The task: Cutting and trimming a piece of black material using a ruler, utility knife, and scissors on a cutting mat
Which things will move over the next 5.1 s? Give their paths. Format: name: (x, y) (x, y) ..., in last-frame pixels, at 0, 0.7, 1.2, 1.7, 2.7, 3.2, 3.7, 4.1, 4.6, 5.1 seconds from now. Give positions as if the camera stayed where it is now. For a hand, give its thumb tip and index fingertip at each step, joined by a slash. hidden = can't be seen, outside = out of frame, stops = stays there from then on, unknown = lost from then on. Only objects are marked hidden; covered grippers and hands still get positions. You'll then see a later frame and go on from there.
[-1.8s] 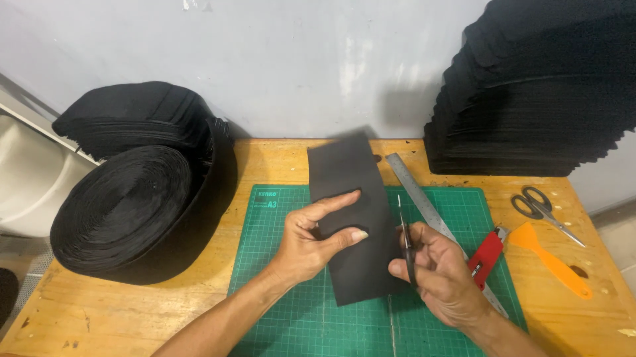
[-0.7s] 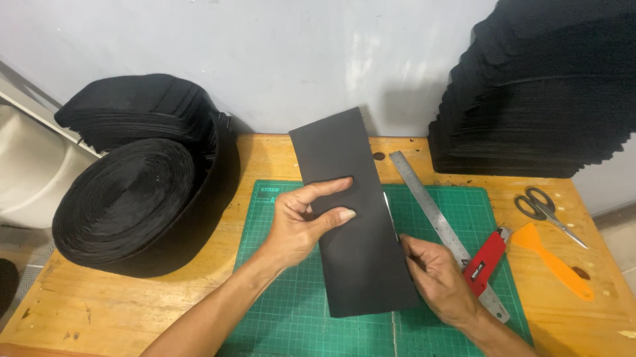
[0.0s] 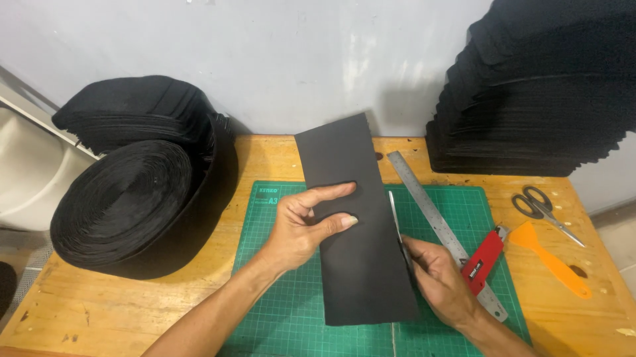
black rectangular fabric piece: (358, 220) (358, 221) (354, 218) (352, 216) (344, 206) (308, 179) (336, 199) (339, 203) (349, 213) (358, 243)
black-handled scissors: (401, 241) (401, 244) (402, 241) (401, 241) (405, 232) (403, 232) (391, 241) (391, 240) (413, 231) (394, 241)
left hand: (352, 221)/(350, 189) (353, 223)/(353, 191) (351, 219)/(348, 188) (350, 219)/(348, 187) (343, 208)/(339, 178) (306, 175)/(305, 158) (341, 207)/(334, 178) (343, 210)/(337, 180) (351, 213)/(344, 191) (347, 218)/(355, 207)
right hand: (398, 255)/(373, 243) (400, 254)/(371, 249) (402, 253)/(381, 256) (398, 254)/(373, 240) (403, 247)/(415, 270) (401, 251)/(396, 268) (388, 261)/(383, 276) (390, 256)/(397, 281) (396, 253)/(392, 240) (382, 262)/(399, 248)

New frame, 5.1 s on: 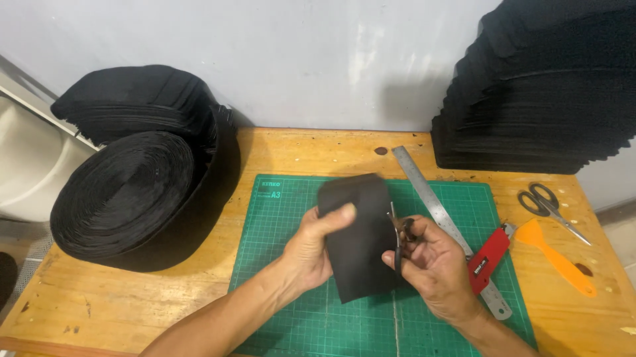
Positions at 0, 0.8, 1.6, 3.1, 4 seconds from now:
black rectangular fabric piece: (362, 238) (336, 209) (338, 217) stops
black-handled scissors: (399, 236) (402, 229) (384, 246) (384, 247) (382, 239)
left hand: (352, 213)/(359, 202) (362, 210)/(347, 200) stops
right hand: (386, 258)/(404, 243) (398, 246)/(396, 260) (381, 258)/(365, 268) (384, 260)/(380, 277) (378, 258)/(376, 276)

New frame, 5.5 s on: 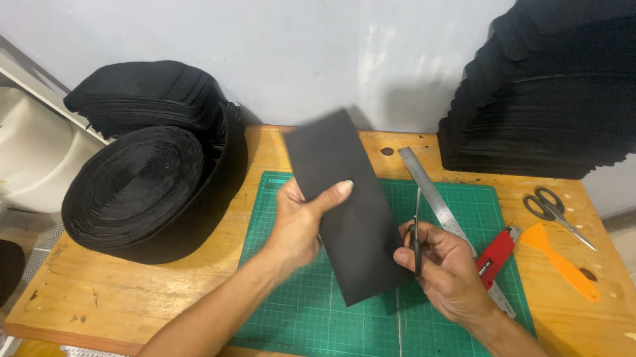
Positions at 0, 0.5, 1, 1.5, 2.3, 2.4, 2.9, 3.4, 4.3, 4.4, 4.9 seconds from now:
black rectangular fabric piece: (349, 206) (353, 219) (343, 230) (357, 240) (349, 224) (348, 221) (347, 213) (355, 230) (350, 220) stops
black-handled scissors: (415, 233) (416, 227) (417, 225) (398, 238) (397, 244) (396, 245) (403, 237) (410, 229) (396, 243) stops
left hand: (348, 187)/(343, 176) (355, 195)/(350, 184) (353, 191)/(347, 187) (361, 199)/(354, 193) (346, 187)/(339, 178) (349, 188)/(340, 179) (345, 186)/(335, 173) (362, 209)/(353, 191) stops
right hand: (398, 255)/(411, 254) (408, 248)/(396, 235) (415, 239)/(398, 247) (395, 249)/(380, 259) (397, 259)/(384, 268) (398, 261)/(375, 257) (407, 252)/(379, 252) (409, 242)/(394, 247) (397, 256)/(377, 262) (394, 255)/(387, 273) (396, 258)/(369, 252)

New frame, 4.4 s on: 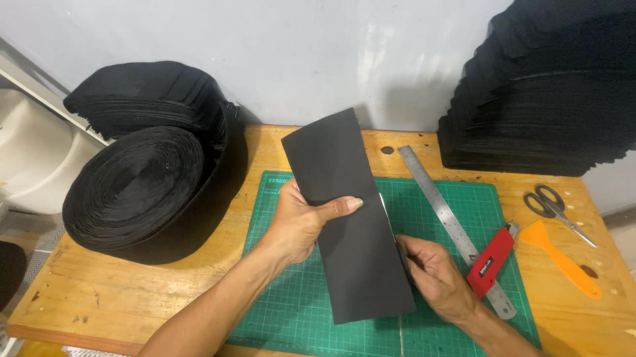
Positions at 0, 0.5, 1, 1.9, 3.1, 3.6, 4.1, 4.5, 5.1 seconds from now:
black rectangular fabric piece: (350, 217) (350, 218) (350, 220) (346, 213) (351, 211) (343, 201) (344, 202) (333, 192) (367, 237)
black-handled scissors: (396, 240) (396, 242) (399, 244) (402, 242) (407, 236) (398, 241) (398, 241) (430, 219) (410, 230)
left hand: (359, 204)/(348, 190) (360, 206)/(351, 191) (361, 208)/(352, 192) (355, 199)/(346, 185) (367, 215)/(357, 197) (356, 202)/(344, 188) (357, 205)/(347, 190) (350, 195)/(338, 184) (377, 220)/(375, 212)
right hand: (394, 253)/(387, 271) (396, 256)/(369, 250) (397, 257)/(380, 267) (402, 257)/(393, 276) (396, 260)/(394, 243) (397, 256)/(392, 277) (395, 256)/(403, 281) (422, 235)/(420, 255) (404, 242)/(407, 261)

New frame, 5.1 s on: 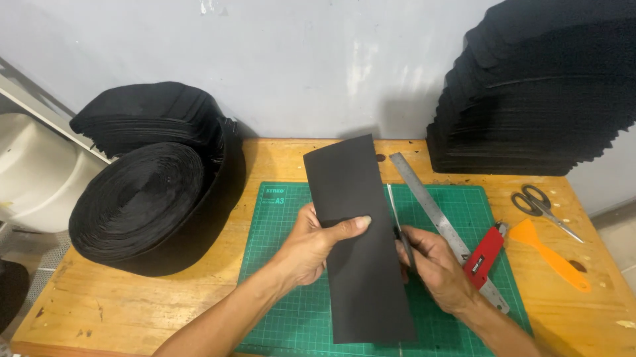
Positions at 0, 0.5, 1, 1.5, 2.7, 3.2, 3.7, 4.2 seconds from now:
black rectangular fabric piece: (359, 239) (362, 241) (364, 246) (357, 267) (362, 272) (362, 274) stops
black-handled scissors: (399, 231) (397, 233) (398, 243) (389, 239) stops
left hand: (367, 222)/(366, 215) (371, 223)/(369, 217) (364, 217)/(362, 208) (349, 205)/(339, 202) (359, 217)/(351, 213) (362, 223)/(356, 217) (365, 222)/(356, 222) (367, 225)/(350, 231)
right hand: (395, 243)/(399, 262) (392, 239)/(385, 263) (386, 268)/(398, 249) (394, 250)/(394, 269) (389, 250)/(382, 269) (389, 249)/(384, 269) (388, 248)/(371, 254) (389, 248)/(377, 260)

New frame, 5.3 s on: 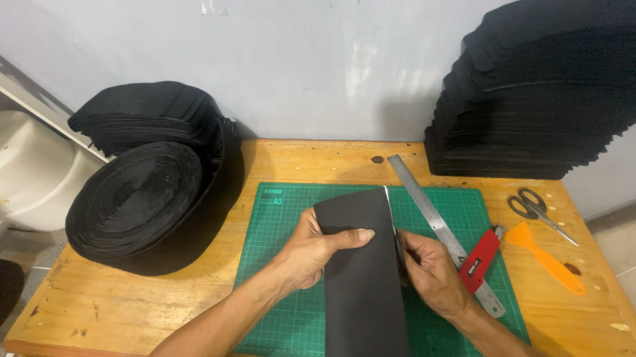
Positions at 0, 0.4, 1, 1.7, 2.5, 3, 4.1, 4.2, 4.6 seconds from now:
black rectangular fabric piece: (363, 282) (351, 285) (368, 280) (378, 285) stops
black-handled scissors: (396, 234) (386, 239) (386, 247) (383, 244) (383, 243) (383, 243) (384, 244) (384, 245) (390, 247)
left hand: (373, 235)/(362, 237) (350, 219)/(344, 203) (359, 210)/(359, 214) (360, 207)/(362, 217) (360, 207)/(364, 215) (363, 210)/(366, 217) (362, 210)/(365, 219) stops
right hand: (393, 245)/(374, 250) (384, 253)/(392, 272) (381, 257)/(358, 256) (378, 259)/(365, 267) (379, 260)/(362, 262) (380, 259)/(362, 259) (382, 260)/(362, 258) (386, 263)/(370, 273) (388, 258)/(367, 266)

